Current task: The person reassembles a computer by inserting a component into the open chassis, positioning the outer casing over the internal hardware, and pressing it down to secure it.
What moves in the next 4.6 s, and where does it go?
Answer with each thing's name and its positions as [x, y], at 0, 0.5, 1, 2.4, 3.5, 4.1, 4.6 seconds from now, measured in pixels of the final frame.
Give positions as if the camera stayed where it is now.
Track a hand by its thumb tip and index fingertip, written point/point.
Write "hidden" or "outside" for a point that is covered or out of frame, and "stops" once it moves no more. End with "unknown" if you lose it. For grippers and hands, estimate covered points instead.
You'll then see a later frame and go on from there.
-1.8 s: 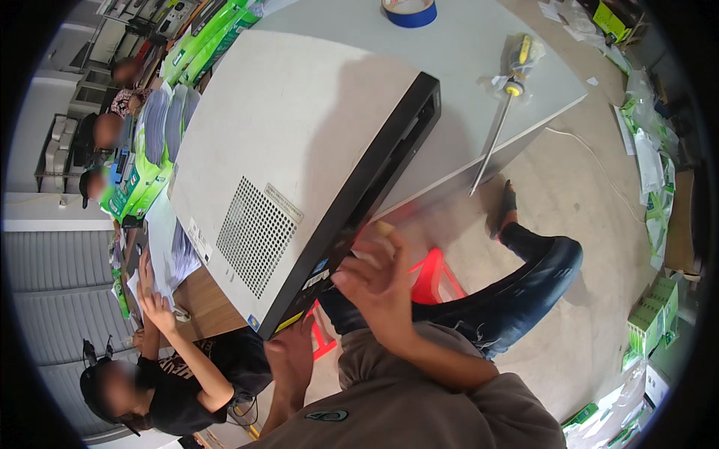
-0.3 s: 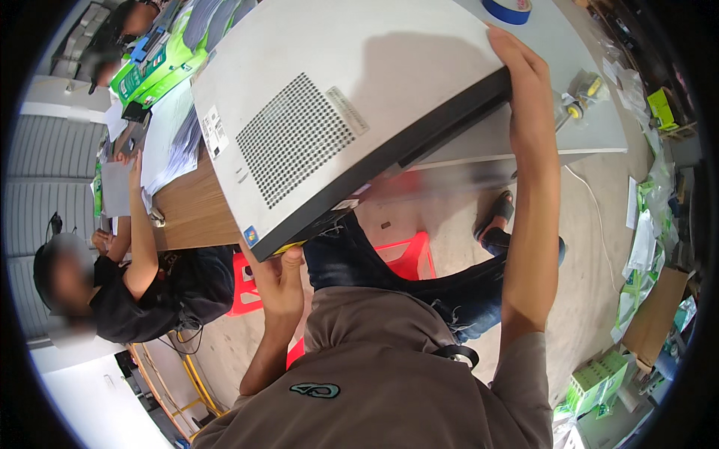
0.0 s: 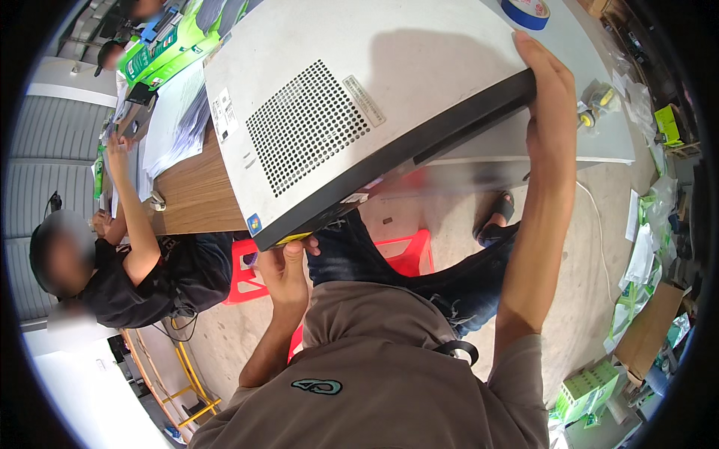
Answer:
white computer cover with black front panel: [359, 112] [324, 130] [241, 126] [220, 31] [213, 7] [151, 4] outside
open metal computer chassis: hidden [354, 99] [354, 99] [354, 99] [354, 99] [340, 97] [329, 81]
left hand: [293, 243]/[295, 225] [190, 239]/[216, 213] [122, 228]/[164, 186] [87, 200]/[126, 162] [71, 175]/[116, 142] [64, 152]/[101, 118] [50, 136]/[83, 99]
right hand: [522, 35]/[505, 33] outside unknown

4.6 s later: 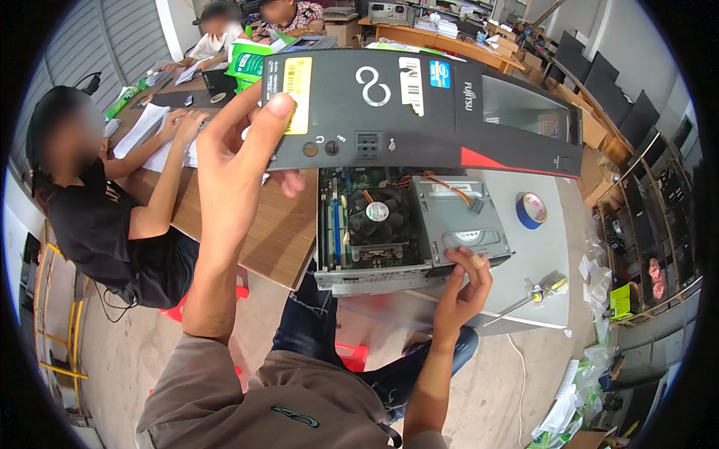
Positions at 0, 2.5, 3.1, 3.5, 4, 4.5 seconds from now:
white computer cover with black front panel: [421, 109] hidden hidden hidden [265, 47] [279, 60]
open metal computer chassis: [407, 219] [397, 211] [420, 220] [431, 219] [422, 206] [454, 209]
right hand: [461, 267]/[470, 256] [365, 311]/[407, 315] [319, 280]/[358, 269] [353, 300]/[434, 281] [436, 302]/[499, 276] [490, 285]/[530, 256]

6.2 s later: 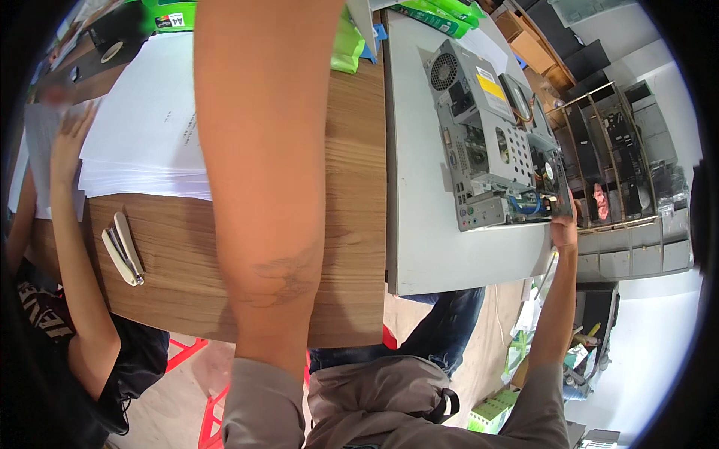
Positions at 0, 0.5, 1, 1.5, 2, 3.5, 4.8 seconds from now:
white computer cover with black front panel: hidden hidden hidden hidden hidden [626, 133] [648, 214]
open metal computer chassis: [500, 146] [501, 150] [498, 145] [496, 145] [500, 166] [596, 240] [596, 240]
right hand: [556, 220]/[560, 183] [555, 227]/[565, 193] [546, 218]/[552, 182] [549, 210]/[557, 181] [551, 216]/[558, 182] [655, 235]/[647, 202] [636, 325]/[654, 323]

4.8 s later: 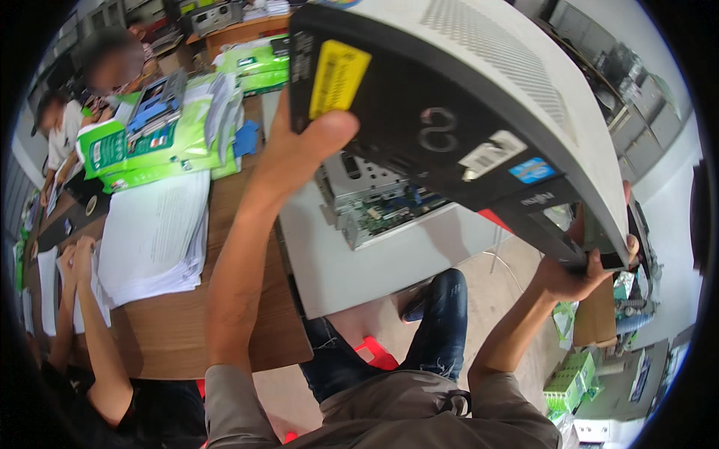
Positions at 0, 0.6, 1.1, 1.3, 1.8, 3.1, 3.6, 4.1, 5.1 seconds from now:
white computer cover with black front panel: [483, 129] [462, 119] [426, 70] [411, 55] [427, 79] [410, 149] [404, 151] [408, 150] [469, 117]
left hand: [340, 114]/[316, 60] [302, 36]/[343, 59] [353, 70]/[322, 60] [383, 95]/[292, 67] [305, 37]/[281, 32] [322, 134]/[325, 133] [330, 129]/[329, 131] [329, 131]/[331, 126] [443, 52]/outside
right hand: [600, 246]/[634, 224] [587, 239]/[618, 217] [586, 165]/[562, 135] [536, 127]/[505, 104] [536, 130]/[527, 107] [520, 170]/[518, 160] [490, 147]/[475, 139] [494, 151]/[481, 138] [566, 159]/[544, 138]

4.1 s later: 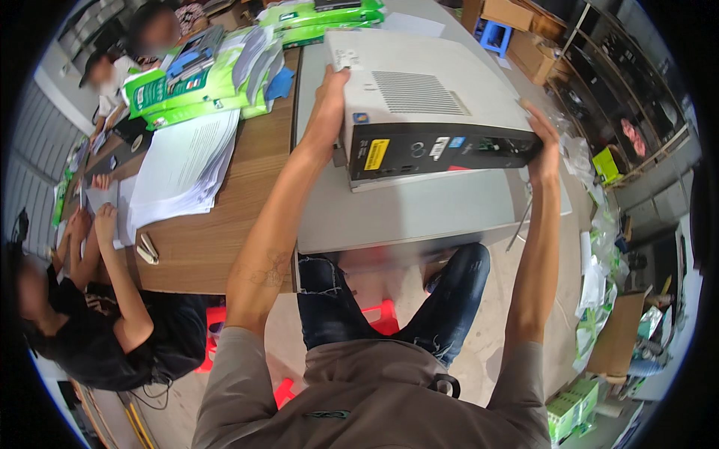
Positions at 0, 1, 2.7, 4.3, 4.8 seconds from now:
white computer cover with black front panel: [433, 101] [481, 59] [605, 225] [685, 239] [652, 167]
open metal computer chassis: [393, 183] [393, 183] [393, 183] [411, 110] [366, 131]
left hand: [343, 73]/[354, 72] outside [454, 306]/[478, 263] [517, 139]/[507, 130] [400, 216]/[403, 194]
right hand: [532, 119]/[522, 104] [610, 140]/[589, 113] [647, 101]/[626, 89] unknown

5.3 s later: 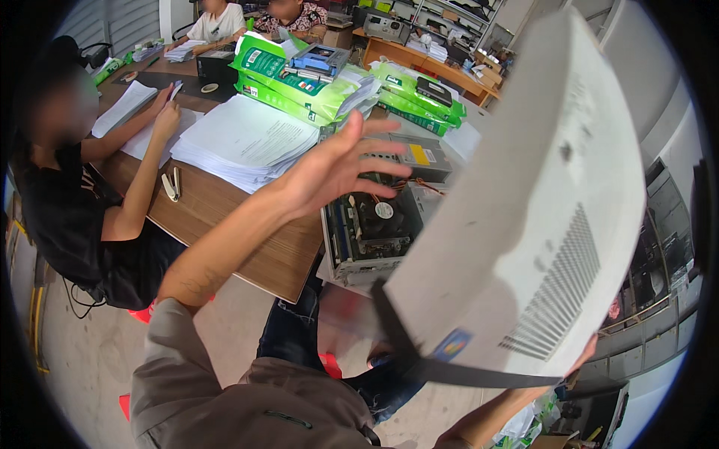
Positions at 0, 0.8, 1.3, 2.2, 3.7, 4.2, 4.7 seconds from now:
white computer cover with black front panel: [528, 230] [420, 214] [443, 224] [416, 235] [343, 229] [339, 228] [331, 205]
left hand: [367, 123]/[407, 147] [351, 200]/[339, 172] [392, 178]/[380, 137] [358, 210]/[355, 169] [311, 183]/[317, 178] [322, 202]/[318, 171] [310, 158]/[305, 146]
right hand: [574, 345]/[593, 327] [504, 215]/[492, 201] [541, 214]/[533, 199] [503, 225]/[496, 204] unknown

